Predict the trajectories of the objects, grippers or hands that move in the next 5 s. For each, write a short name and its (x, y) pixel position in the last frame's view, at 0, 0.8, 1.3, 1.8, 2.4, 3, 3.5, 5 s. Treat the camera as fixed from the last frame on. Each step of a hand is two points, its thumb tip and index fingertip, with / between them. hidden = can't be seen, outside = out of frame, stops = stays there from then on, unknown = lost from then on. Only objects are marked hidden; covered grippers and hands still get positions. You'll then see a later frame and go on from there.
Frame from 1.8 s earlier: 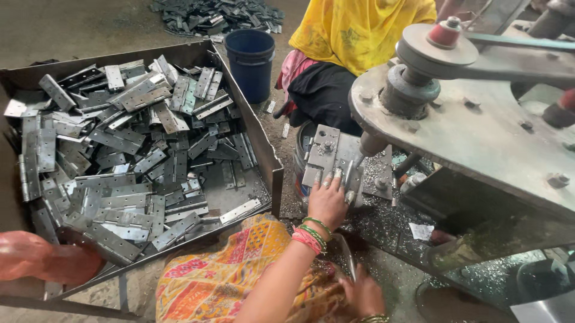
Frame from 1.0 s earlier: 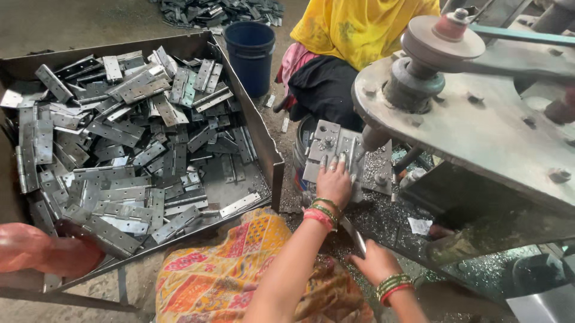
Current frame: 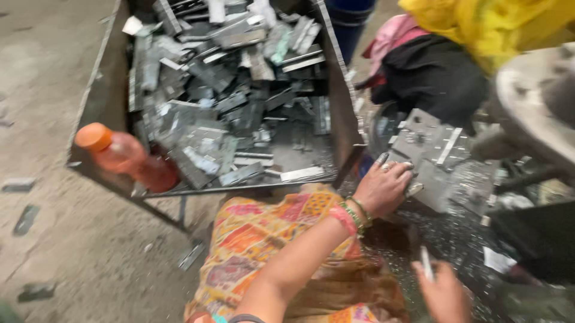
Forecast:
metal drill press lever: (425, 260) (424, 240) (418, 242) (416, 239) (412, 240) (406, 253) (403, 256) (422, 248)
steel hinge: (241, 174) (244, 173) (390, 161) (429, 180) (435, 162) (446, 150) (445, 142) (429, 174)
left hand: (403, 192)/(408, 177) (253, 175)/(255, 170) (400, 183)/(408, 164) (431, 199)/(418, 187) (430, 183)/(422, 172) (433, 175)/(432, 169) (431, 165)/(430, 160) (450, 186)/(448, 181)
right hand: (418, 270)/(439, 269) (430, 259)/(452, 253) (416, 252)/(433, 246) (403, 252)/(428, 246) (401, 265)/(421, 263) (393, 271)/(414, 272) (393, 272)/(419, 265) (441, 250)/(457, 247)

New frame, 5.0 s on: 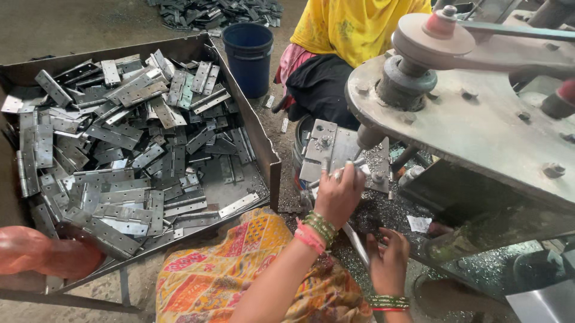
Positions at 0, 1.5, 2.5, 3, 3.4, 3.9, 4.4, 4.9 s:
metal drill press lever: (356, 242) (353, 242) (359, 260) (363, 240) (363, 240) (353, 234) (355, 238) (345, 249)
steel hinge: (340, 175) (350, 161) (352, 152) (348, 144) stops
steel hinge: (185, 205) (185, 205) (185, 205) (185, 205) (187, 217) (252, 172) (344, 187) (344, 171)
left hand: (357, 181)/(354, 177) (344, 184)/(343, 179) (344, 187)/(343, 184) (189, 212)/(190, 201) (177, 225)/(180, 214) (245, 193)/(244, 180) (349, 210)/(335, 194) (341, 196)/(336, 185)
right hand: (369, 238)/(382, 231) (351, 265)/(368, 256) (352, 274)/(366, 259) (381, 242)/(395, 234) unknown

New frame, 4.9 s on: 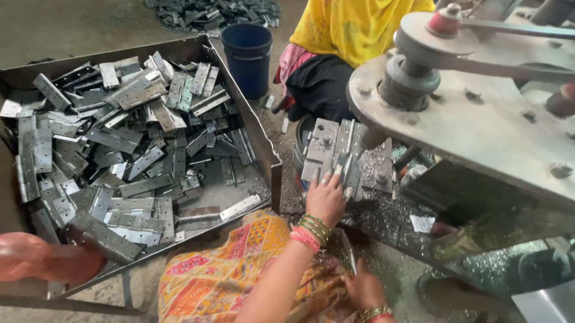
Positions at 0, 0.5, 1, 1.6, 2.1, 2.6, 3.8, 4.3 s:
metal drill press lever: (349, 253) (351, 265) (350, 261) (352, 258) (355, 246) (355, 246) (351, 254) (349, 245)
steel hinge: (347, 175) (349, 173) (349, 158) (347, 151) (353, 206) (319, 172) (349, 164) (346, 149)
left hand: (344, 200)/(339, 190) (343, 194)/(342, 186) (347, 185)/(345, 181) (342, 176)/(341, 178) (345, 211)/(345, 205) (335, 192)/(322, 182) (342, 189)/(340, 181) (345, 182)/(343, 180)
right hand: (344, 277)/(362, 261) (346, 287)/(363, 277) (345, 281)/(363, 271) (347, 276)/(363, 271) (366, 241)/(384, 231) (362, 243)/(380, 233) (347, 278)/(362, 268) (345, 272)/(362, 264)

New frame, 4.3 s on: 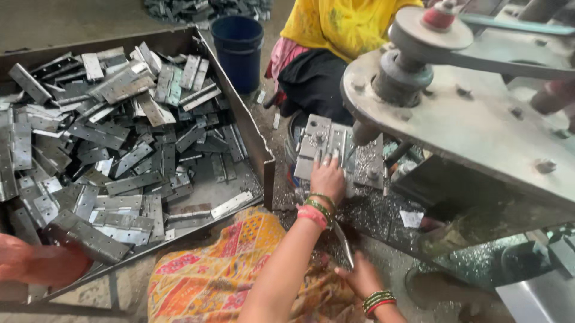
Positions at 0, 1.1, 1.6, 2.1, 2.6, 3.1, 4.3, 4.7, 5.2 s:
metal drill press lever: (343, 244) (352, 250) (353, 240) (353, 246) (348, 238) (354, 240) (348, 260) (350, 242) (346, 248)
shiny steel hinge: (232, 205) (232, 205) (228, 210) (237, 194) (333, 181) (344, 189) (344, 164) (346, 159) (344, 156)
left hand: (341, 181)/(339, 179) (333, 189)/(331, 186) (226, 213)/(224, 204) (236, 205)/(237, 197) (341, 199)/(326, 179) (336, 218)/(336, 203) (338, 190)/(338, 189) (342, 186)/(341, 186) (342, 185)/(341, 184)
right hand: (339, 270)/(356, 263) (350, 271)/(366, 268) (365, 259)/(378, 245) (358, 259)/(371, 247) (347, 255)/(360, 242) (344, 251)/(363, 242) (345, 277)/(361, 271) (344, 270)/(363, 262) (344, 275)/(359, 270)

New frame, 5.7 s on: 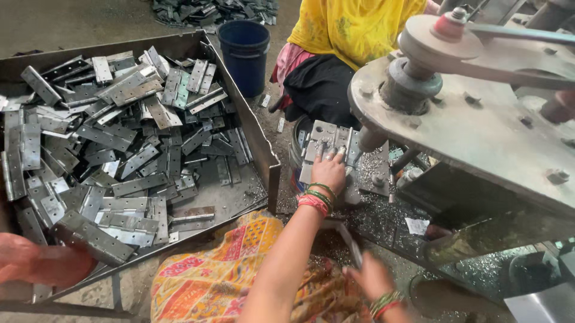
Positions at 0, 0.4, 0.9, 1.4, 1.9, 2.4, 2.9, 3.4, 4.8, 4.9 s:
metal drill press lever: (350, 245) (351, 238) (353, 241) (353, 241) (346, 238) (346, 239) (347, 236) (349, 235) (363, 240) (361, 245)
shiny steel hinge: (346, 148) (344, 150) (348, 191) (313, 166) (338, 172) (340, 164) (342, 152) (342, 142) stops
steel hinge: (128, 223) (128, 223) (128, 223) (128, 223) (128, 223) (128, 223) (128, 223) (128, 223) (135, 221) (175, 207)
left hand: (342, 170)/(341, 170) (340, 178)/(337, 181) (338, 200)/(338, 195) (320, 179)/(311, 167) (341, 194)/(334, 181) (338, 179)/(335, 173) (340, 176)/(338, 171) (339, 171)/(337, 168) (162, 224)/(164, 224) (189, 213)/(197, 208)
right hand: (346, 269)/(362, 267) (352, 252)/(368, 247) (368, 229)/(384, 221) (362, 232)/(378, 222) (349, 256)/(365, 239) (343, 263)/(360, 255) (344, 264)/(360, 259) (345, 262)/(362, 257) (371, 241)/(381, 232) (368, 244)/(378, 233)

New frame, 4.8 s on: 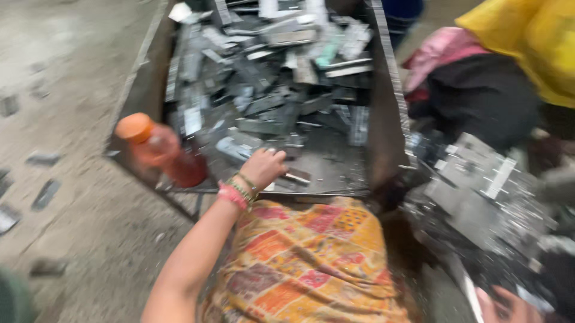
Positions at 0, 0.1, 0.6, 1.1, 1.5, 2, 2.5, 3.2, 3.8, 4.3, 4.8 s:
metal drill press lever: (467, 285) (465, 289) (470, 277) (460, 274) (439, 279) (442, 273) (439, 276) (440, 274) (465, 279) (465, 279) (454, 270)
steel hinge: (261, 160) (306, 165) (499, 214) (494, 208) (495, 209) (499, 195) (501, 192) (506, 176) (498, 228) (468, 198) (491, 207)
left hand: (277, 172)/(278, 173) (311, 175)/(319, 174) (468, 242)/(488, 227) (463, 231)/(462, 215) (467, 224)/(466, 213) (471, 216)/(467, 209) (470, 213)/(470, 205) (482, 195)/(476, 191) (465, 241)/(471, 227) (480, 215)/(485, 204) (466, 229)/(465, 210)
right hand: (476, 291)/(494, 289) (473, 292)/(492, 288) (473, 285)/(489, 282) (456, 285)/(475, 281) (425, 294)/(447, 294) (427, 294)/(452, 295) (424, 298)/(448, 299) (422, 295)/(445, 299) (476, 282)/(499, 283) (476, 283)/(503, 286) (458, 284)/(481, 283)

